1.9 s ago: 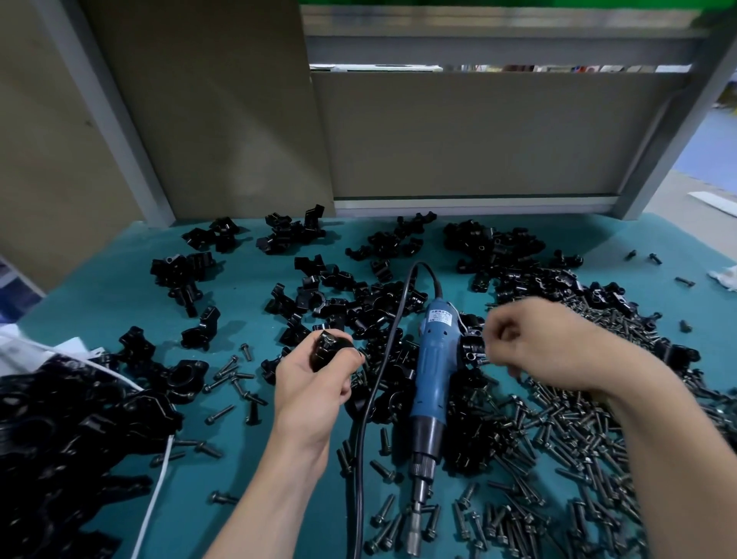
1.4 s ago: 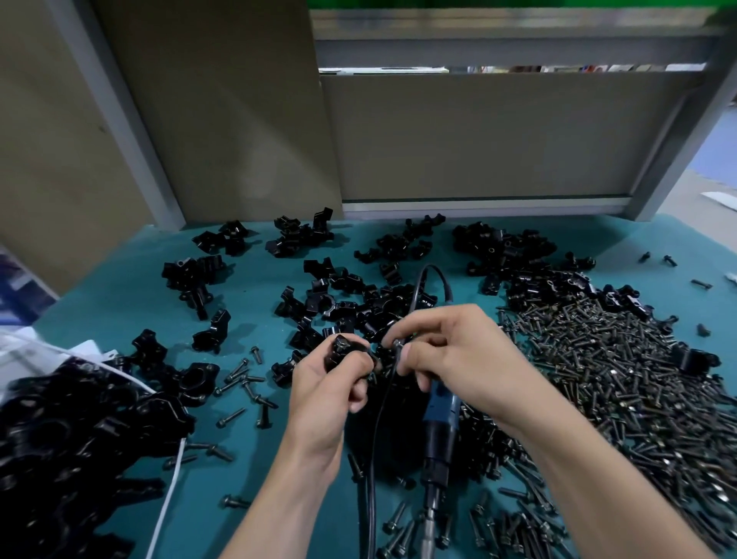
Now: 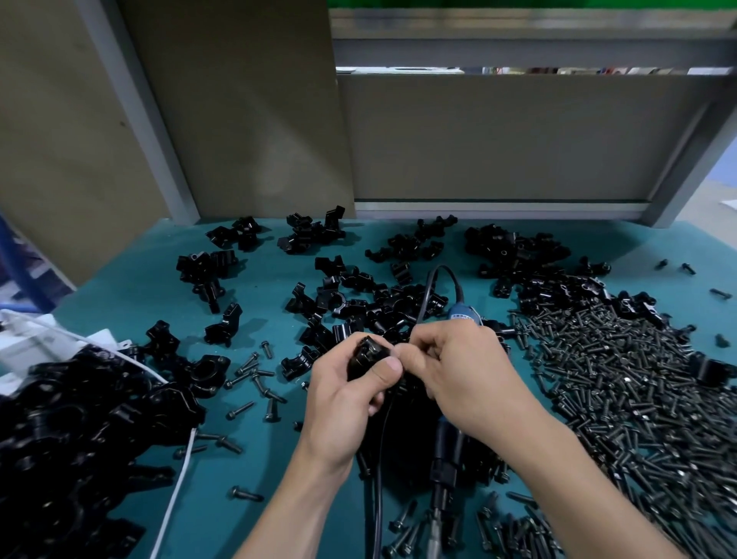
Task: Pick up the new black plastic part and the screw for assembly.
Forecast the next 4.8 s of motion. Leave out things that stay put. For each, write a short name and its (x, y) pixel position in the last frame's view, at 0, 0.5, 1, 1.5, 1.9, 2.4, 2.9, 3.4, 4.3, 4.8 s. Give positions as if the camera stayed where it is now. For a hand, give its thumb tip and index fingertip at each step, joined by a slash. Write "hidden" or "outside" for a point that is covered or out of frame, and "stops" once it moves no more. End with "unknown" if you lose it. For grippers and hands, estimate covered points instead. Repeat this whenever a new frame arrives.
dark metal screw: (394, 350) (402, 358) (406, 349) (408, 345) (403, 354) (392, 358) hidden hidden hidden hidden
dark metal screw: hidden hidden hidden hidden hidden hidden hidden hidden (403, 352) (399, 368)
left hand: (401, 359)/(398, 360) (409, 361)/(398, 361) (410, 363)/(403, 355) (406, 374)/(398, 345) (409, 376)/(399, 351) (399, 377)/(393, 363) (390, 364)/(387, 349) (389, 358)/(387, 345) (393, 380)/(405, 367) (392, 383)/(400, 375)
right hand: (391, 343)/(420, 374) (406, 356)/(407, 363) (412, 350)/(404, 342) (422, 339)/(412, 337) (409, 349)/(409, 358) (400, 357)/(396, 363) (516, 369)/(507, 381) (518, 383)/(504, 382) (410, 358)/(411, 342) (405, 367)/(404, 367)

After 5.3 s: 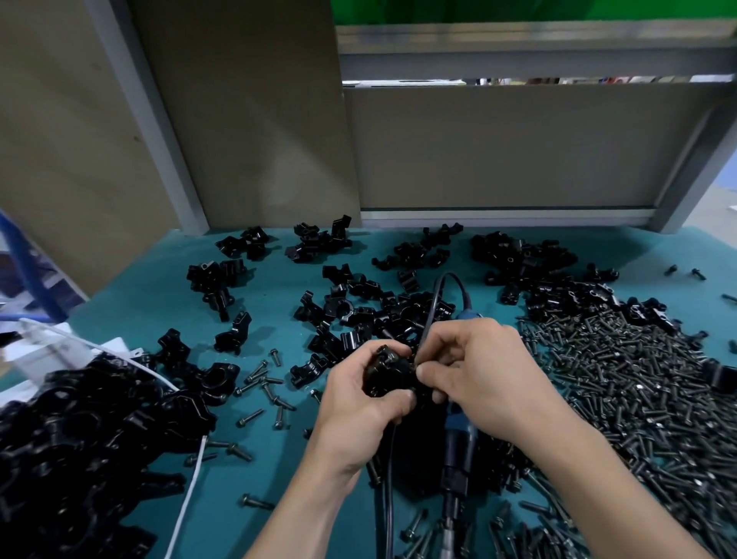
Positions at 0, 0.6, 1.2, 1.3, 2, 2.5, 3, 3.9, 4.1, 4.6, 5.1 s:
black plastic clamp with white label: (388, 372) (383, 373) (379, 370) (376, 372) (381, 379) (383, 373) (382, 375) (382, 376) (375, 376) (375, 381) (359, 372)
dark metal screw: (415, 368) hidden hidden hidden hidden hidden hidden (411, 378) (400, 386) (399, 394) (401, 379)
left hand: (414, 402)/(413, 354) (417, 391)/(416, 359) (415, 387)/(409, 363) (412, 391)/(406, 365) (410, 395)/(406, 364) (413, 388)/(410, 359) (412, 393)/(409, 363) (415, 404)/(411, 383) (395, 402)/(406, 377) (395, 414)/(394, 396) (381, 391)/(382, 374)
right hand: (419, 370)/(422, 375) (403, 348)/(425, 386) (409, 354)/(430, 384) (404, 359)/(427, 388) (412, 359)/(418, 382) (407, 351)/(424, 385) (410, 365)/(411, 387) (410, 377)/(407, 381) (403, 386)/(395, 387) (405, 393)/(399, 395) (413, 380)/(408, 380)

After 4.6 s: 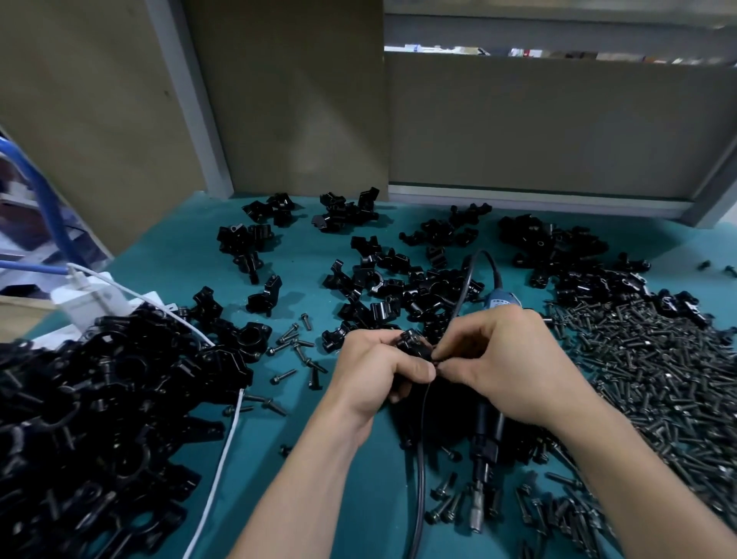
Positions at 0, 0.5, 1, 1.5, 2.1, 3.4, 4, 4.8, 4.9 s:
black plastic clamp with white label: (412, 349) (394, 340) (365, 321) (403, 331) (420, 339) (422, 342) (420, 346) (407, 334) (404, 342)
dark metal screw: (435, 363) (438, 349) hidden hidden hidden hidden hidden hidden hidden
dark metal screw: hidden hidden hidden hidden (449, 334) (442, 334) (447, 345) (445, 337) (462, 326)
left hand: (432, 381)/(431, 365) (416, 359)/(418, 343) (383, 318)/(380, 309) (430, 355)/(432, 324) (453, 366)/(453, 334) (450, 363)/(447, 331) (446, 373)/(447, 337) (437, 339)/(426, 321) (415, 317)/(419, 330)
right hand: (440, 363)/(437, 363) (449, 351)/(447, 350) (435, 430)/(455, 420) (449, 347)/(453, 354) (448, 334)/(446, 326) (442, 326)/(466, 350) (448, 340)/(467, 366) (456, 338)/(454, 334) (468, 326)/(466, 323)

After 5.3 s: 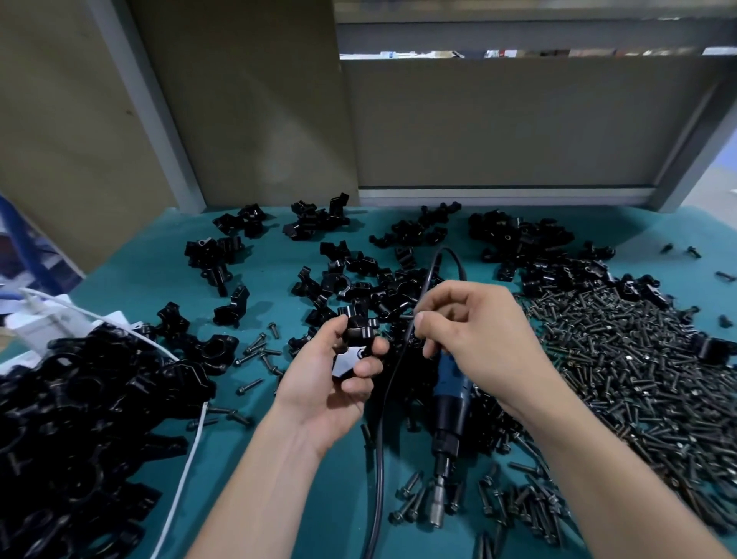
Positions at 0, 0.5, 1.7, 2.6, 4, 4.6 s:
black plastic clamp with white label: (356, 343) (350, 349) (346, 331) (367, 338) (352, 344) (367, 353)
dark metal screw: (411, 324) (397, 335) (371, 341) (397, 342) (441, 365) hidden
left hand: (352, 317)/(375, 331) (352, 329)/(375, 332) (324, 314)/(352, 326) (365, 321)/(376, 316) (338, 324)/(366, 320) (361, 329)/(373, 345)
right hand: (414, 319)/(416, 323) (399, 321)/(403, 335) (378, 337)/(376, 352) (400, 339)/(402, 335) (444, 365)/(434, 359) (496, 380)/(492, 384)

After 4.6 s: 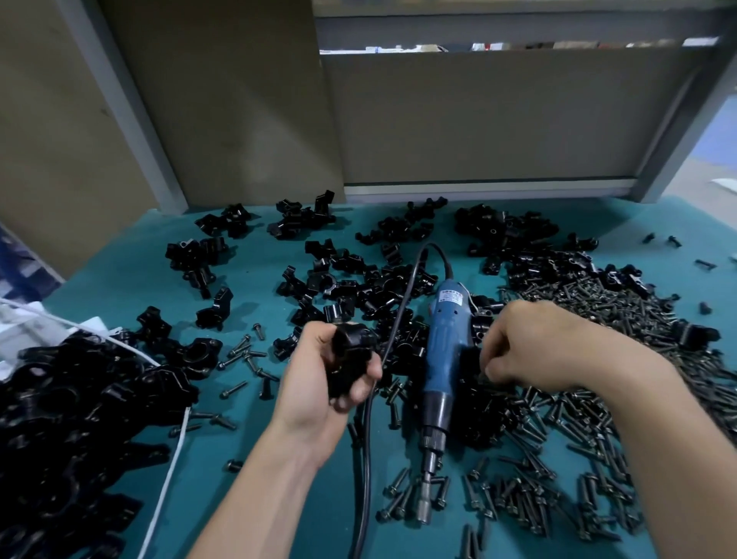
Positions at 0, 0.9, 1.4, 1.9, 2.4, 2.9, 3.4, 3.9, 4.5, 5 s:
black plastic clamp with white label: (351, 352) (324, 334) (310, 335) (314, 334) (359, 343) (365, 346) (365, 348) (361, 364) stops
left hand: (345, 328)/(358, 343) (336, 314)/(340, 324) (335, 325)/(331, 325) (346, 324)/(324, 315) (397, 362)/(381, 336) (402, 369)/(386, 342) (405, 364)/(394, 341) (371, 343)/(371, 349) (376, 344)/(376, 353) (369, 350)/(378, 348)
right hand: (482, 373)/(478, 378) (407, 357)/(391, 367) (399, 384)/(388, 387) (397, 392)/(400, 398) (397, 344)/(392, 328) (404, 337)/(399, 337) (398, 342)/(395, 342) (386, 350)/(390, 354) (394, 351)/(399, 353) (377, 337)/(405, 360)

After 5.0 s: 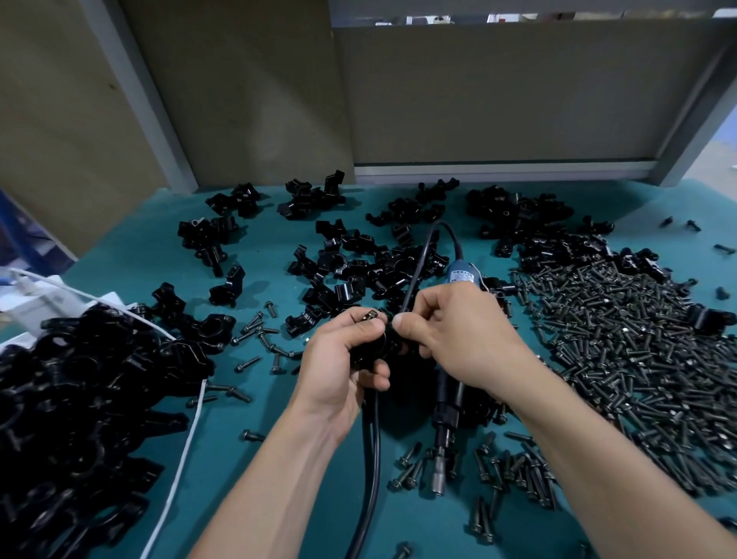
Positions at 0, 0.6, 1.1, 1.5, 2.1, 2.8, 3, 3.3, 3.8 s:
black plastic clamp with white label: (373, 342) (366, 338) (366, 336) (364, 338) (371, 306) (657, 350) outside outside hidden
dark metal screw: (391, 323) (405, 313) (391, 325) (390, 329) hidden hidden hidden hidden hidden
left hand: (381, 328)/(391, 326) (370, 323)/(380, 321) (369, 317)/(378, 319) (376, 329)/(378, 325) (390, 306)/(395, 297) outside outside (495, 252)/(521, 234) (332, 270)/(318, 242)
right hand: (389, 315)/(417, 338) (417, 316)/(406, 307) (401, 328)/(400, 331) (391, 321)/(396, 338) (481, 337)/(466, 338) (689, 509)/(667, 480) (682, 465)/(670, 438) (581, 353)/(585, 334) (390, 180)/(379, 180)

